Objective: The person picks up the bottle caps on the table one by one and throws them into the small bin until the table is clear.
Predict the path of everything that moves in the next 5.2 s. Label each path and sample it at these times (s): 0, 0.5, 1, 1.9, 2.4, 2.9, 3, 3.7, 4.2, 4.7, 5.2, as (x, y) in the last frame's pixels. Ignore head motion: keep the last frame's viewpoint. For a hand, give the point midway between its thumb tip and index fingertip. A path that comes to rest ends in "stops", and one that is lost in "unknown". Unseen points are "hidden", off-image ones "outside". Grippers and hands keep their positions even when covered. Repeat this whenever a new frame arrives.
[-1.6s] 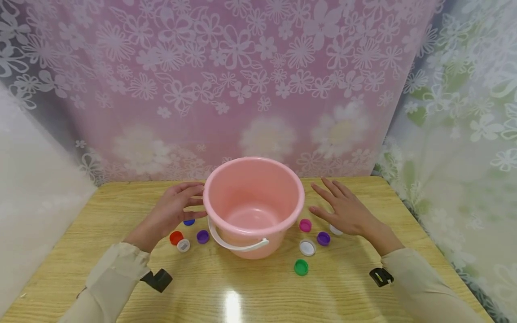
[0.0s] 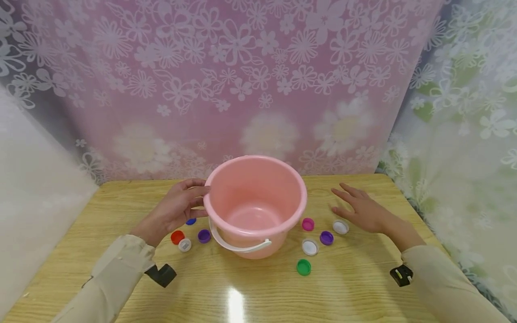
small white bottle cap: (341, 227) (341, 227) (341, 227) (341, 226) (341, 224) (335, 198) (334, 195) (311, 164) (282, 167) (263, 176) (260, 184)
right hand: (338, 199) (340, 221) (341, 226) (340, 227) (341, 224) (335, 199) (335, 195) (312, 165) (282, 169) (264, 177) (261, 185)

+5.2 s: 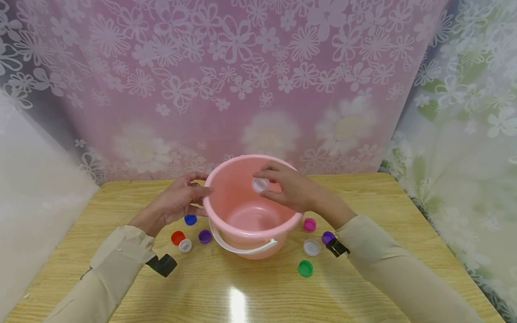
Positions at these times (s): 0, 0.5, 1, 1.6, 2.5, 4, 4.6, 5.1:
small white bottle cap: (260, 185) (260, 192) (259, 196) (268, 214) stops
purple bottle cap: (328, 238) (328, 238) (328, 238) (328, 238) (328, 238) (329, 238) (330, 238) (335, 226)
right hand: (262, 186) (262, 194) (261, 197) (263, 192) (307, 173) (328, 241) (328, 241) (336, 228)

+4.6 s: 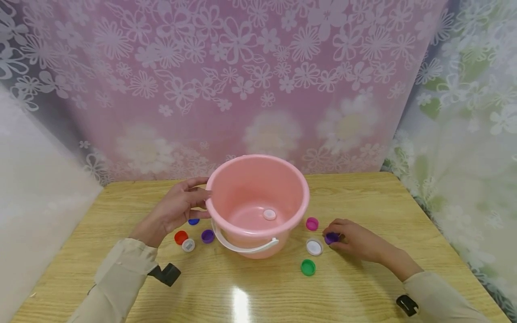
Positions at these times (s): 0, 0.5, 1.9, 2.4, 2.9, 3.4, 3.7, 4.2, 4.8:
purple bottle cap: (332, 237) (338, 226) (313, 133) (279, 140) (249, 161) (241, 177) (241, 178) (262, 207) (262, 207)
right hand: (330, 240) (338, 227) (313, 136) (279, 146) (250, 167) (241, 182) (242, 183) (252, 172) (310, 160)

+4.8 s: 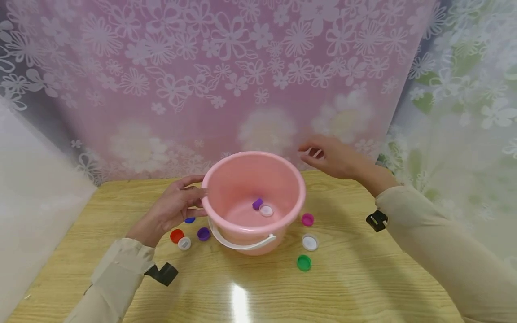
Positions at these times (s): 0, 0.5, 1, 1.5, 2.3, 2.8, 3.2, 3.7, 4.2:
magenta bottle cap: (308, 220) (308, 220) (308, 220) (308, 219) (314, 203) (328, 170) (326, 148) (308, 138) (274, 155)
right hand: (304, 156) (307, 196) (308, 218) (310, 221) (315, 203) (329, 173) (328, 151) (310, 140) (275, 160)

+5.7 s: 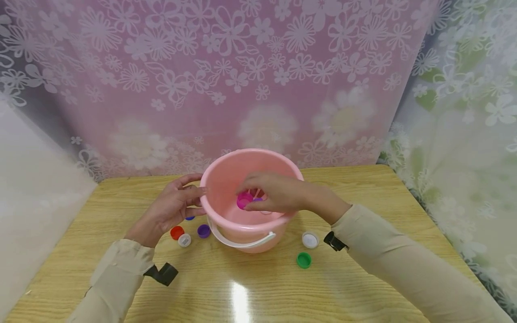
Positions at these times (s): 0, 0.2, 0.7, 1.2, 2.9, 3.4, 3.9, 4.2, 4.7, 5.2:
magenta bottle cap: (245, 201) (245, 202) (238, 210) stops
dark red bottle cap: hidden hidden hidden hidden hidden hidden hidden (306, 191) (319, 175) (324, 150)
right hand: (247, 204) (248, 205) (248, 206) (273, 166) unknown

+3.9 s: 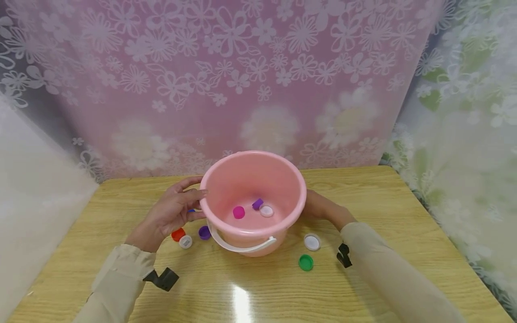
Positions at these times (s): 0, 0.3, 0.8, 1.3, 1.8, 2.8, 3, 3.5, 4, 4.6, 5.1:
dark red bottle cap: hidden (308, 192) (321, 177) (326, 152) (303, 147) (256, 199) (254, 202) (252, 208) (251, 212) (249, 216) (249, 216)

